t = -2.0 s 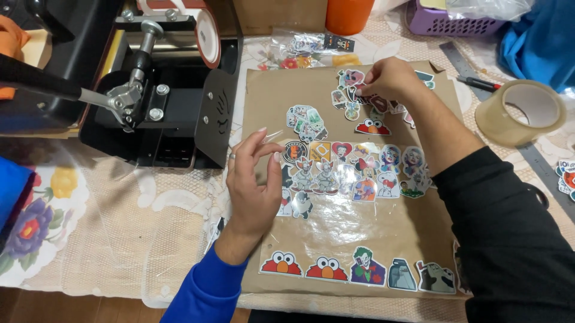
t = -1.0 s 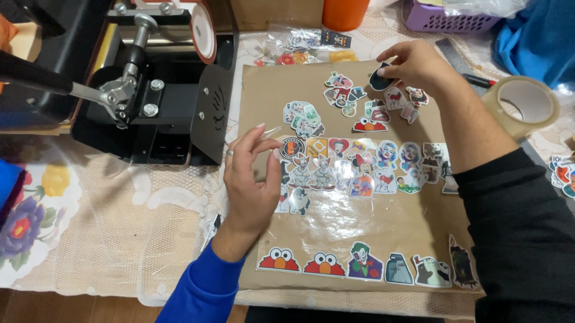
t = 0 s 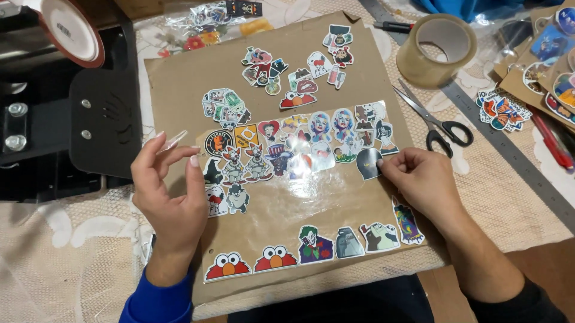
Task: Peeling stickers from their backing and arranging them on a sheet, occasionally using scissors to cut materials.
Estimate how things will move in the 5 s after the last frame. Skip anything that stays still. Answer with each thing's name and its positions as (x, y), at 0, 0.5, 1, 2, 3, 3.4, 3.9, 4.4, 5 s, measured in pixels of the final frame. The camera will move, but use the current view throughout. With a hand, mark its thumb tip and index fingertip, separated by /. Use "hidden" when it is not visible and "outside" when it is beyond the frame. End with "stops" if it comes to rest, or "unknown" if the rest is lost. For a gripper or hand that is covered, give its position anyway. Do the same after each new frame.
black balaclava sticker: (369, 162) (369, 160) (370, 161) (370, 166) (375, 284) (366, 284) (364, 284) (374, 162) (373, 165)
small strip of clear tape: (176, 139) (176, 139) (182, 140) (195, 137) hidden hidden hidden hidden hidden
left hand: (191, 158)/(163, 138) (192, 160)/(163, 140) (195, 159)/(170, 140) (198, 169)/(184, 132) outside outside (340, 286)/(273, 281) (377, 257)/(341, 192) (396, 228)/(355, 159)
right hand: (381, 162)/(386, 178) (382, 160)/(388, 177) (389, 170)/(383, 147) (374, 184)/(375, 153) outside/(390, 299) outside/(386, 308) (404, 320)/(384, 310) (384, 154)/(380, 134) (379, 159)/(376, 132)

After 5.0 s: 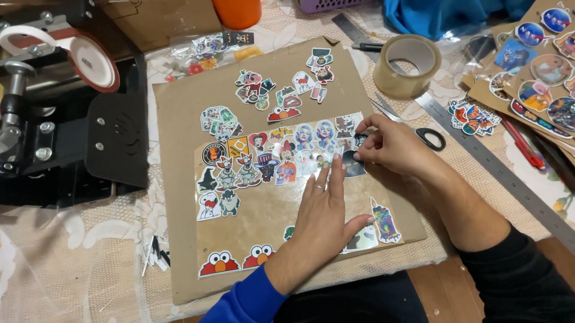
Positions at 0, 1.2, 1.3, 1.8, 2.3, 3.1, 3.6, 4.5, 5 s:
black-handled scissors: (409, 127) (404, 129) (405, 130) (354, 256) (333, 245) (329, 228) (378, 178) (393, 153) (400, 141)
green and white oblong sticker: hidden hidden hidden hidden hidden hidden hidden (224, 115) (222, 161)
small strip of clear tape: hidden (255, 218) (259, 219) (287, 225) (309, 226) hidden hidden hidden hidden
left hand: (373, 219)/(333, 157) (252, 226)/(256, 216) (241, 227)/(247, 216) (278, 236)/(288, 222) (295, 227)/(309, 220) (294, 258)/(248, 209) (268, 232)/(242, 225) (176, 231)/(146, 217) (187, 234)/(138, 227)
right hand: (361, 159)/(358, 135) (427, 147)/(414, 122) (421, 149)/(414, 118) (339, 282)/(348, 241) (320, 276)/(329, 241) (335, 236)/(330, 220) (368, 194)/(376, 166) (233, 125)/(219, 110) (243, 169)/(244, 168)

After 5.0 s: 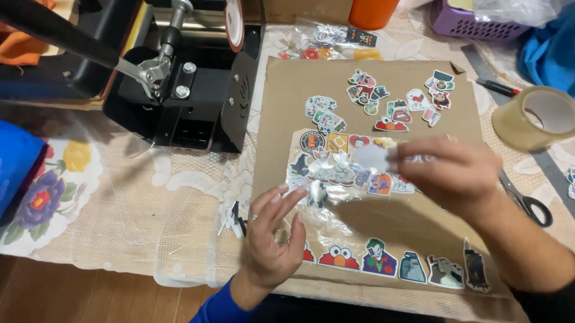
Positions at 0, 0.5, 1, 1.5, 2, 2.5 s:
green and white oblong sticker: (373, 158) (441, 311) (442, 312) (399, 296) (343, 261) (333, 289)
left hand: (296, 215)/(277, 196) (418, 313)/outside (413, 319)/outside outside (327, 255)/(296, 231) (321, 286)/(258, 292)
right hand: (398, 173)/(395, 172) (461, 287)/(438, 282) (464, 282)/(436, 278) (418, 319)/(411, 301) (358, 261)/(351, 251) (357, 299)/(342, 286)

